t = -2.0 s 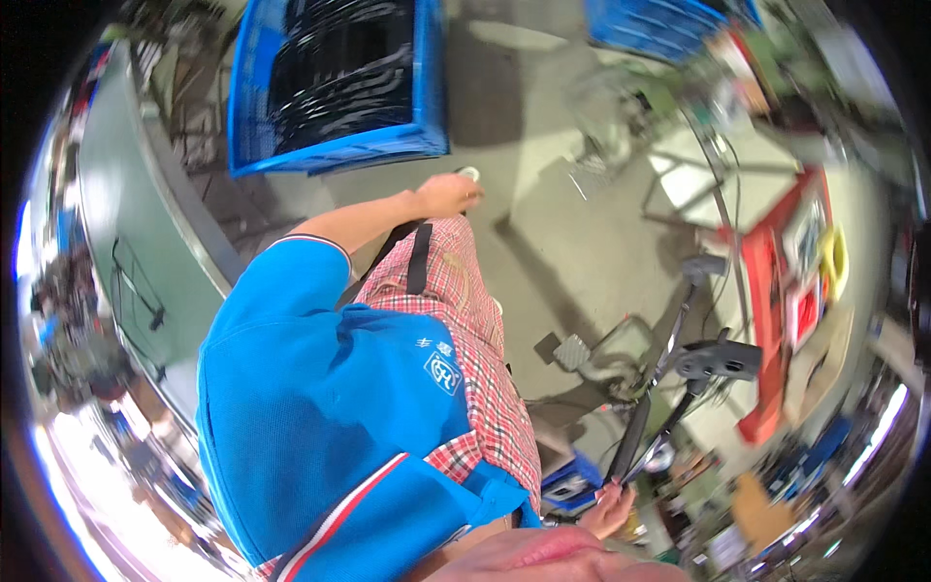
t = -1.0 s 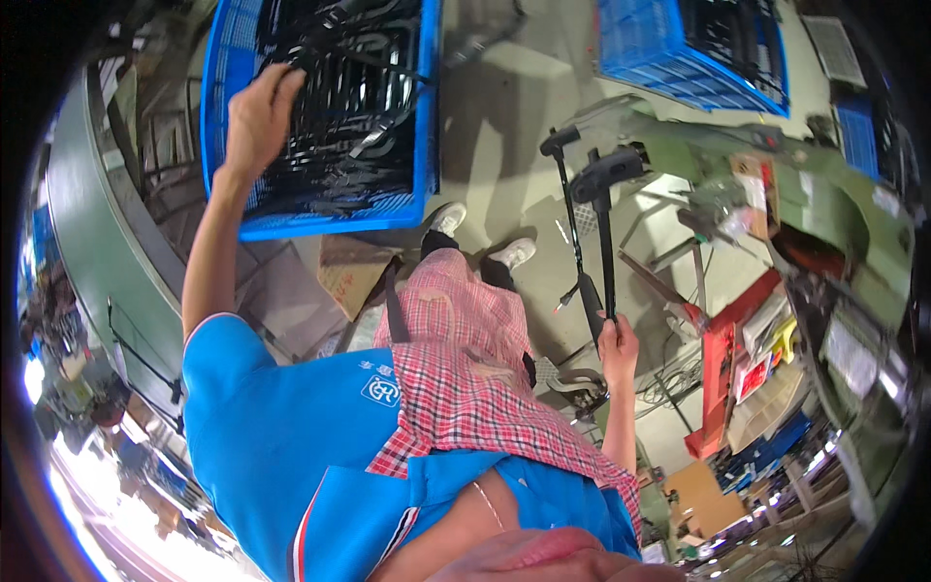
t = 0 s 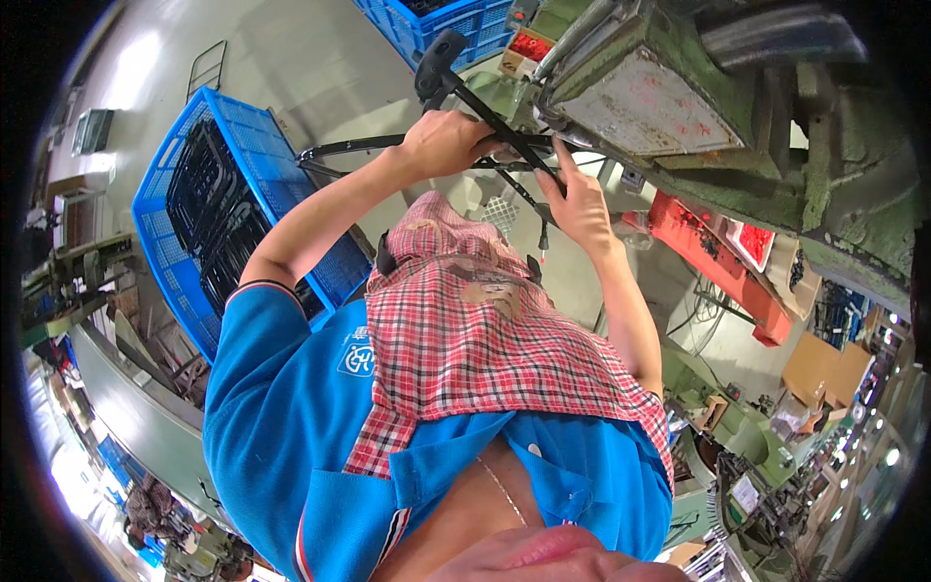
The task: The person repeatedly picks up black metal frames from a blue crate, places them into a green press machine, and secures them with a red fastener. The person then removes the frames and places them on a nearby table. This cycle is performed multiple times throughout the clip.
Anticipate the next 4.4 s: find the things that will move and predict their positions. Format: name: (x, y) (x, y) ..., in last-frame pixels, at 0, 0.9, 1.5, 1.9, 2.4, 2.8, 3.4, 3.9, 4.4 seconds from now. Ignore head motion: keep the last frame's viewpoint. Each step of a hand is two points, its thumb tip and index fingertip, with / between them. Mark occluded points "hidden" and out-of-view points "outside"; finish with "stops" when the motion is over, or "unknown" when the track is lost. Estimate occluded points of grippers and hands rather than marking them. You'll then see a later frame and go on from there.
black U-shaped handle frame with plastic hinges: (512, 141) (529, 173) (525, 158) (518, 151) (527, 174) (529, 177) (538, 168) (546, 170) (538, 151)
black rectangular tube frame with crossbars: (422, 145) (491, 151) (487, 157) (458, 153) (423, 146) (424, 148) (449, 155) (451, 149) (456, 142)
left hand: (494, 149)/(493, 139) (504, 138)/(489, 129) (578, 93)/(579, 86) (573, 77)/(582, 73) (544, 151)/(537, 138) (538, 155)/(528, 138) (507, 141)/(535, 124) (525, 143)/(530, 127) (468, 129)/(476, 106)
right hand: (538, 177)/(558, 140) (537, 187)/(551, 156) (542, 200)/(553, 170) (539, 194)/(554, 162) (532, 188)/(549, 155) (531, 188)/(549, 152) (550, 194)/(562, 163) (560, 201)/(564, 180) (559, 202)/(564, 186)

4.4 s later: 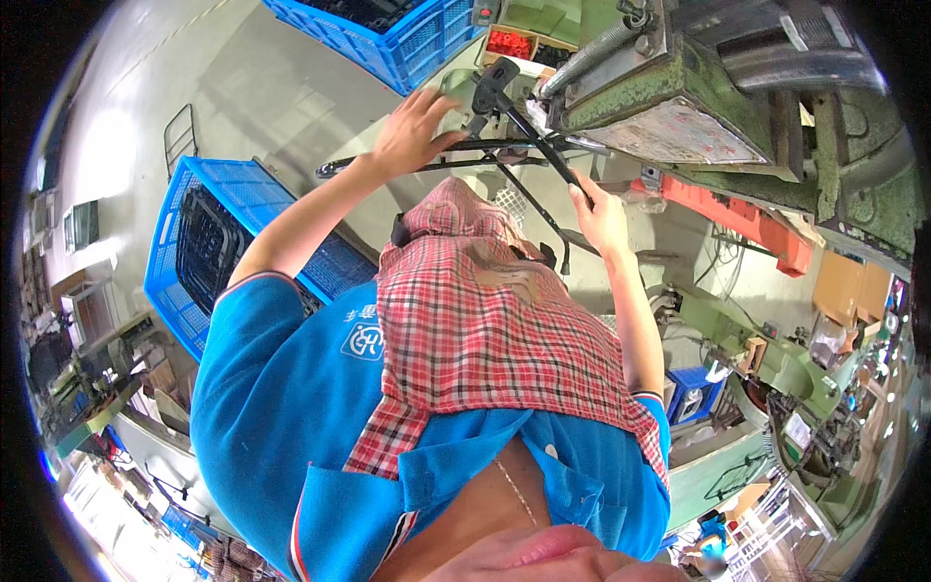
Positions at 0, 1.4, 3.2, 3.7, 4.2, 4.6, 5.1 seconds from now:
black U-shaped handle frame with plastic hinges: (540, 144) (543, 155) (556, 166) (567, 264) (767, 419) (821, 306) (720, 373)
black rectangular tube frame with crossbars: (458, 153) (459, 189) (467, 166) (503, 229) (689, 375) (709, 338) (735, 360)
small red plastic fastener: hidden (499, 23) hidden (532, 210) (760, 331) hidden hidden
left hand: (469, 140)/(470, 115) (507, 35)/(506, 27) (434, 187)/(443, 165) (470, 245)/(456, 240) (696, 355)/(677, 358) (714, 272)/(702, 285) (729, 377)/(740, 383)
right hand: (572, 189)/(572, 172) (568, 197)/(570, 181) (572, 195)/(574, 181) (582, 287)/(582, 258) (696, 401)/(715, 411) (738, 374)/(746, 376) (715, 384)/(722, 385)

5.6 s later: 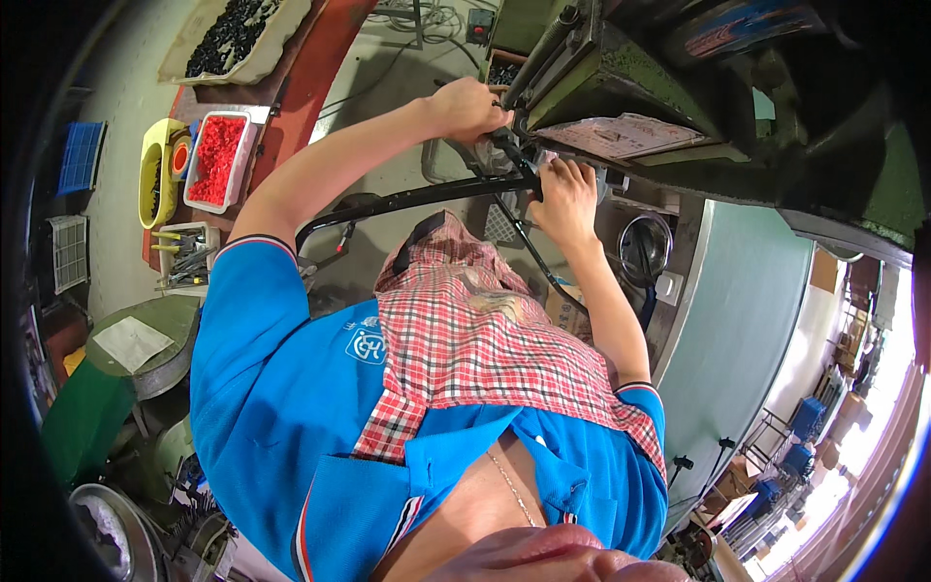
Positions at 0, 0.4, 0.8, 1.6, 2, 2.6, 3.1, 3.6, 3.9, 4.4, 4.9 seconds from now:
black U-shaped handle frame with plastic hinges: (444, 191) (444, 179) (439, 187) (441, 175) (479, 170) (490, 154) (493, 148) (492, 141) (460, 140) (455, 147) (456, 148)
black rectangular tube frame with crossbars: (516, 230) (529, 221) (535, 224) (530, 224) (533, 239) (527, 229) (526, 224) (522, 228) (528, 225) (536, 210) (540, 208)
left hand: (490, 133)/(485, 118) (486, 119)/(486, 111) (494, 136)/(491, 116) (518, 101)/(529, 92) (511, 163)/(517, 135) (479, 144)/(523, 134) (475, 144)/(518, 139) (476, 138)/(519, 138) (447, 145)/(469, 115) (424, 160)/(422, 148) (423, 160)/(422, 148)
right hand: (539, 193)/(546, 173) (539, 173)/(546, 151) (538, 185)/(544, 168) (523, 180)/(533, 156) (526, 171)/(534, 151) (523, 161)/(526, 141) (526, 158)/(521, 137) (523, 153)/(527, 126) (545, 192)/(561, 168) (561, 231)/(569, 224) (560, 231)/(570, 223)

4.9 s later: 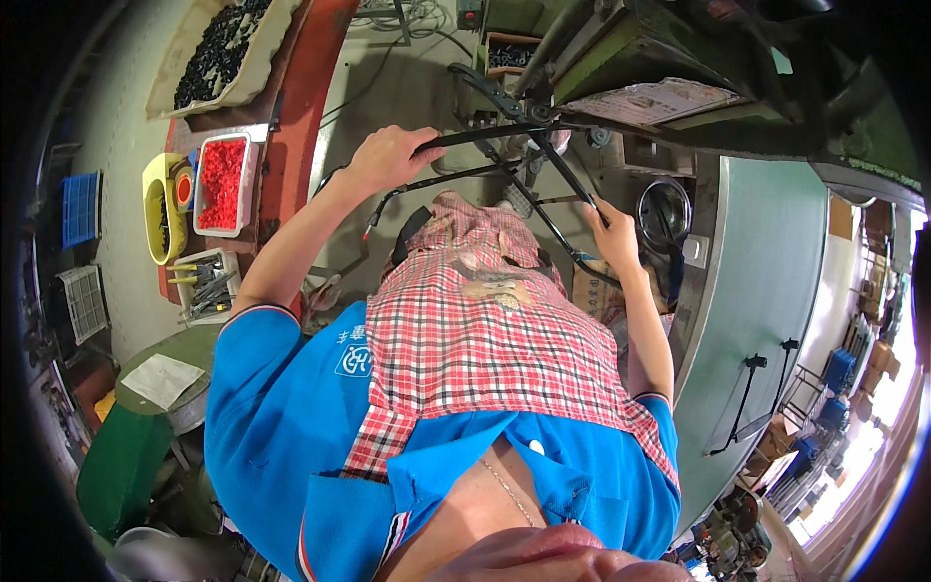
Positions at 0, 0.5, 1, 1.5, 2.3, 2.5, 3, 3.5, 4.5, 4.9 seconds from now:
black U-shaped handle frame with plastic hinges: (473, 135) (515, 223) (839, 236) (775, 180) stops
black rectangular tube frame with crossbars: (560, 186) (568, 264) (832, 298) (780, 195) stops
left hand: (439, 152)/(435, 141) (462, 236)/(445, 223) (806, 213)/(823, 205) (486, 262)/(489, 246) (478, 210)/(478, 199) (519, 193)/(519, 184) (531, 149)/(556, 143) (498, 167)/(526, 158) (292, 210)/(318, 181) (250, 240)/(264, 235)
right hand: (585, 207)/(593, 198) (591, 302)/(600, 283) (811, 345)/(825, 340) (550, 139)/(549, 133) (544, 132)/(548, 133) (546, 133)/(550, 136) (561, 151)/(556, 154) (534, 181)/(529, 176) (538, 134)/(544, 119) (543, 129)/(550, 122)

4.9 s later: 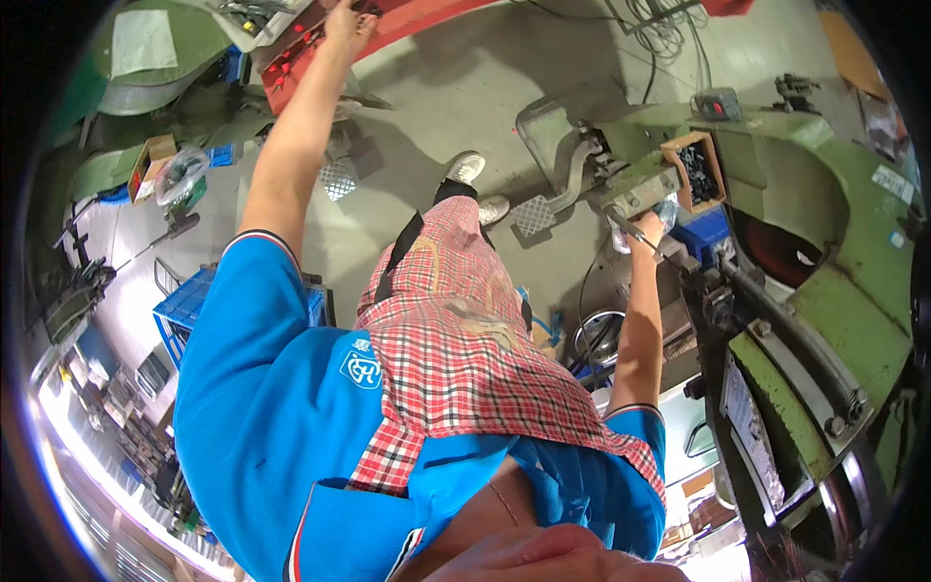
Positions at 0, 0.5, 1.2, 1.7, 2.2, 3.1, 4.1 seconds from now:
left hand: outside/(357, 7) (443, 38)/(448, 35) (605, 265)/(610, 260) (458, 95)/(468, 100) (358, 5)/(357, 6) (291, 157)/(295, 154) (159, 216)/(157, 220)
right hand: (630, 211)/(639, 214) (633, 224)/(634, 217) (607, 285)/(611, 277) (631, 216)/(635, 214) (636, 214)/(636, 216) (656, 227)/(659, 224) (574, 333)/(594, 330)

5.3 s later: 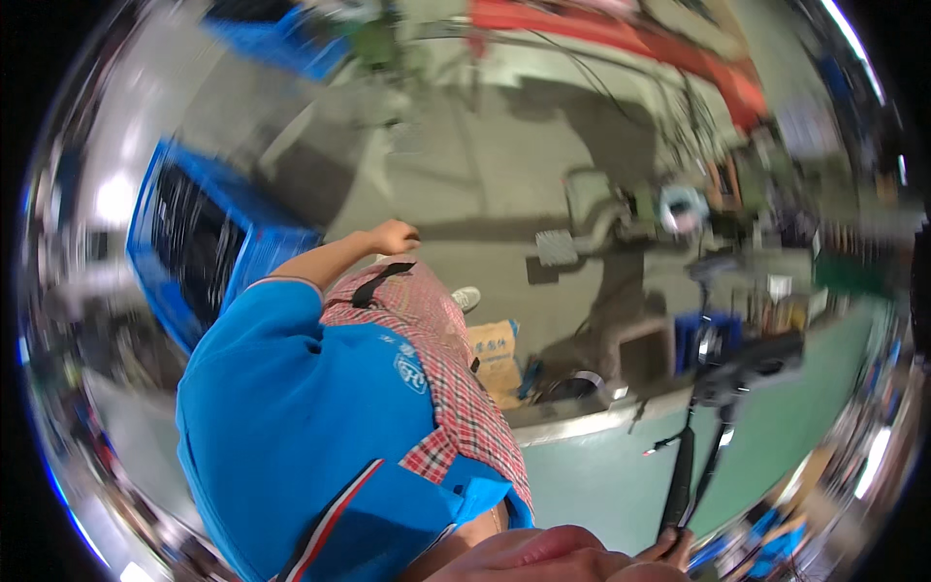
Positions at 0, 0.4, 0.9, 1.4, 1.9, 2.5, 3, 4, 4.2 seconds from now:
black U-shaped handle frame with plastic hinges: (701, 436) (429, 168) (320, 194) (319, 145) (297, 103) (304, 27) (319, 16) (343, 32) (346, 32)
black rectangular tube frame with crossbars: hidden hidden (240, 265) (170, 235) (236, 123) (272, 37) (258, 42) (302, 37) (307, 32)
left hand: (419, 245)/(418, 240) (288, 253)/(289, 252) (234, 287)/(231, 283) (150, 235)/(151, 239) (219, 117)/(222, 115) (279, 27)/(280, 29) (290, 15)/(296, 14) outside outside
right hand: (673, 534)/(686, 524) (443, 193)/(459, 209) (307, 182)/(316, 189) (305, 137)/(314, 141) (297, 91)/(308, 91) (307, 19)/outside (318, 13)/outside (336, 26)/(330, 5) (338, 25)/(332, 5)

